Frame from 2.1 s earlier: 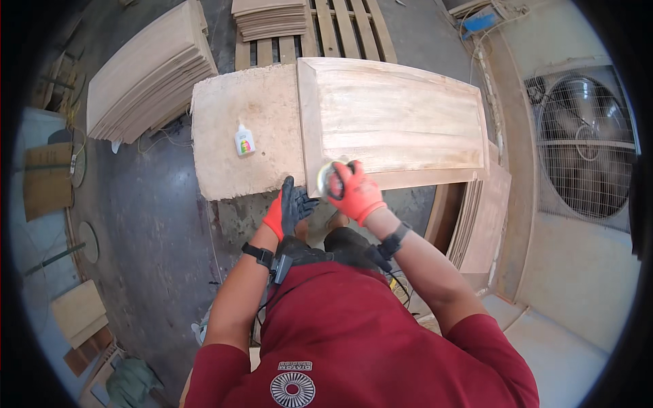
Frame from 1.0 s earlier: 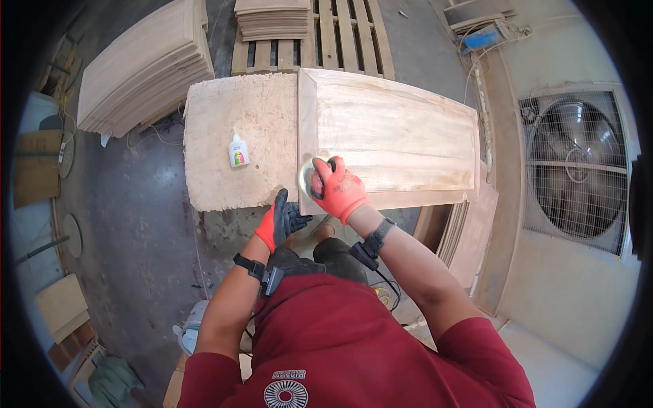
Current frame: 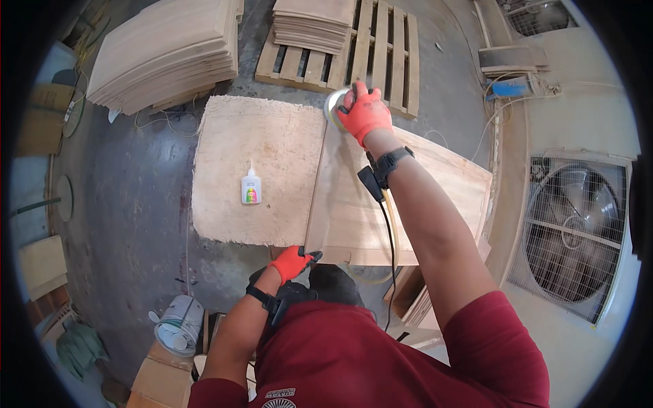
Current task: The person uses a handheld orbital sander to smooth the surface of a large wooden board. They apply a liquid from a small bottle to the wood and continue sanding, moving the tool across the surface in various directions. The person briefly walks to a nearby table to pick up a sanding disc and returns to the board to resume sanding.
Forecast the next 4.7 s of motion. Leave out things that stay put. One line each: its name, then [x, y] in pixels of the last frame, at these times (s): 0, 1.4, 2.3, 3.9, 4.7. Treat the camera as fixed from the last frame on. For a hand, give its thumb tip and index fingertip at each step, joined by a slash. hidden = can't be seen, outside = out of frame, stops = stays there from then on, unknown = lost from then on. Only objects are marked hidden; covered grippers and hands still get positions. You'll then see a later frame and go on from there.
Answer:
handheld orbital sander: [342, 106] [458, 151] [459, 161] [485, 181] [475, 221]
left hand: [311, 258]/[305, 262] [275, 247]/[265, 254] [250, 251]/[247, 250] [255, 254]/[250, 246] [261, 240]/[249, 232]
right hand: [343, 112]/[357, 93] [460, 152]/[463, 145] [463, 162]/[464, 154] [484, 186]/[495, 178] [472, 228]/[484, 216]

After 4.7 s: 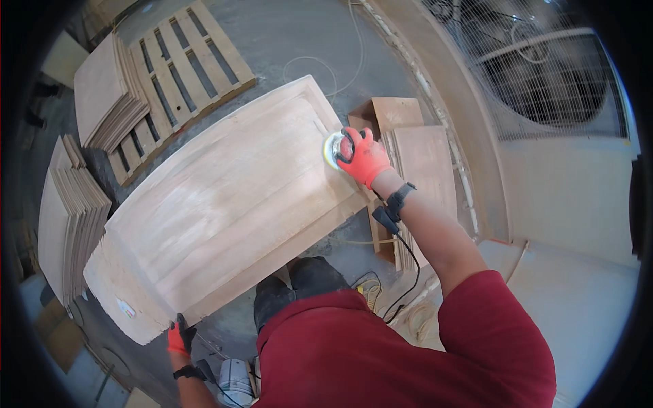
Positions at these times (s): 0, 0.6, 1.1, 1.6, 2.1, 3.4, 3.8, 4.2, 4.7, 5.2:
handheld orbital sander: [341, 150] [354, 192] [374, 184] [233, 264] [314, 208] [232, 265] [176, 299] [212, 290] [227, 276] [207, 290]
left hand: [181, 314]/[178, 310] [170, 298]/[184, 302] [170, 294]/[180, 294] [171, 294]/[181, 295] [171, 295]/[180, 296] [178, 298]/[187, 294] [170, 300]/[192, 291] stops
right hand: [344, 161]/[351, 131] [348, 202]/[364, 175] [366, 186]/[385, 169] [239, 276]/[229, 252] [315, 215]/[320, 189] [238, 277]/[231, 250] [187, 310]/[170, 291] [222, 301]/[208, 277] [233, 290]/[226, 262] [216, 300]/[200, 281]

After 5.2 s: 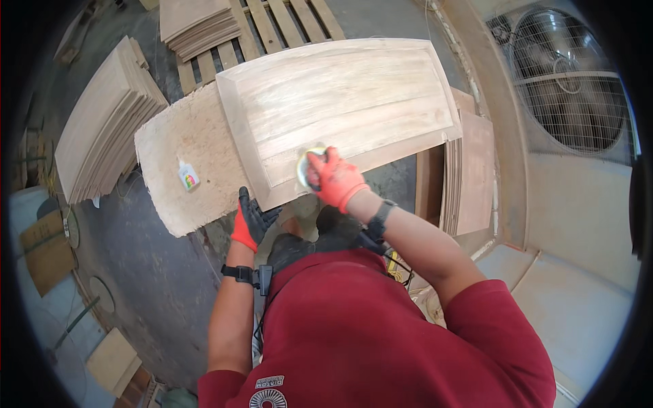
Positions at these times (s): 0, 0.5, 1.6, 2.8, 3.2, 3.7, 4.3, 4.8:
handheld orbital sander: [313, 169] [394, 144] [356, 155] [279, 237] [324, 229] [322, 235] [318, 234] [275, 202]
small white glue bottle: [188, 176] [188, 176] [188, 176] [221, 201] [260, 208] [259, 206] [253, 224] [235, 223]
left hand: [240, 188]/[269, 190] [244, 194]/[252, 198] [249, 202]/[258, 206] [224, 212]/[217, 199] [269, 221]/[254, 208] [267, 218]/[251, 205] [263, 237]/[248, 223] [244, 236]/[228, 221]
right hand: [318, 184]/[311, 157] [395, 158]/[400, 131] [358, 169]/[363, 139] [294, 252]/[274, 231] [333, 246]/[324, 213] [333, 253]/[323, 220] [328, 250]/[318, 219] [287, 220]/[269, 195]

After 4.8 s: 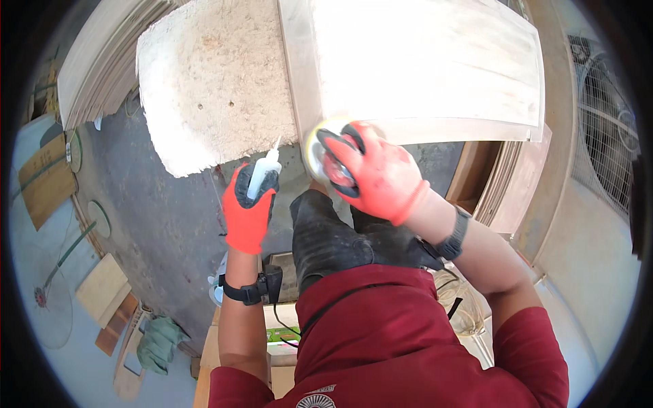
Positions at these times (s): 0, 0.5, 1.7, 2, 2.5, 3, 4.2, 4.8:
handheld orbital sander: [333, 155] [346, 126] [362, 59] [320, 96] outside outside outside [525, 23]
small white glue bottle: [263, 173] [250, 163] [246, 120] [231, 113] [214, 120] [212, 122] [282, 28] [387, 18]
left hand: [270, 190]/[250, 165] [256, 180]/[239, 155] [246, 130]/[240, 114] [233, 114]/[232, 107] [213, 117]/[215, 115] [213, 117]/[218, 115] [279, 21]/[286, 27] [392, 11]/[386, 19]
right hand: [343, 184]/[327, 143] [355, 151]/[340, 108] [361, 84]/[366, 39] [325, 123]/[309, 97] outside [468, 4]/outside outside [528, 28]/[534, 21]

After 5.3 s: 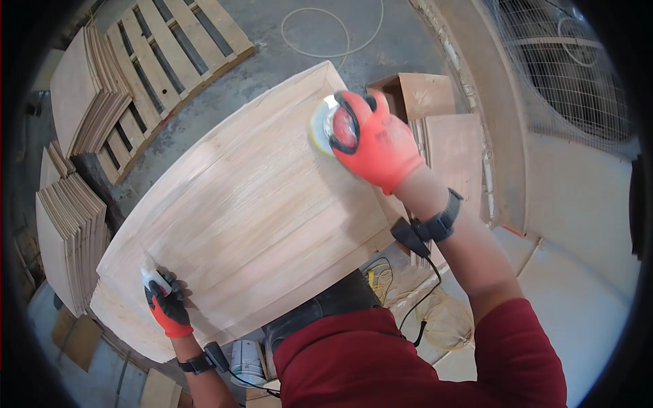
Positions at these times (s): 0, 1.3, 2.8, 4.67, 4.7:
handheld orbital sander: [335, 124] [324, 116] [249, 306] [250, 288] [239, 298]
small white glue bottle: [155, 280] [155, 281] [150, 336] [150, 328] [151, 328]
left hand: [150, 281]/[160, 269] [150, 281]/[160, 269] [146, 335]/[147, 324] stops
right hand: [340, 142]/[343, 96] [335, 134]/[335, 95] [257, 315]/[243, 292] [265, 300]/[253, 274] [251, 309]/[236, 284]

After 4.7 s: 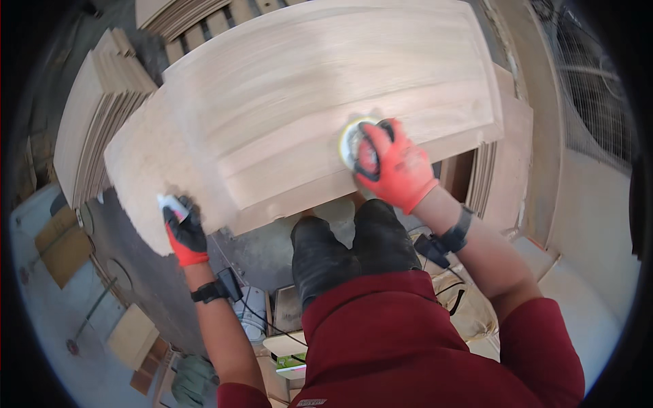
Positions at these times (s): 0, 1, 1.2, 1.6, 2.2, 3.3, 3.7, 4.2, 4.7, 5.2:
handheld orbital sander: [361, 149] [404, 106] [460, 99] [476, 88] [218, 152] [488, 71] [411, 66] [204, 121] [293, 62] [466, 46]
small white glue bottle: [174, 208] [170, 215] [163, 220] [166, 218] [182, 206] [160, 222] [174, 215] [183, 205] [180, 209] [170, 218]
left hand: [165, 212]/[172, 198] [162, 218]/[169, 206] [158, 222]/[163, 208] [160, 220]/[170, 209] [172, 209]/[182, 198] [156, 223]/[160, 211] [165, 217]/[175, 206] [174, 205]/[184, 196] [170, 212]/[180, 201] [163, 220]/[168, 209]
right hand: [368, 170]/[370, 127] [406, 127]/[415, 87] [460, 118]/[473, 86] [476, 98]/[490, 74] [228, 170]/[210, 139] [484, 78]/[501, 60] [411, 79]/[421, 46] [207, 127]/[203, 100] [297, 73]/[299, 40] [464, 50]/[481, 33]

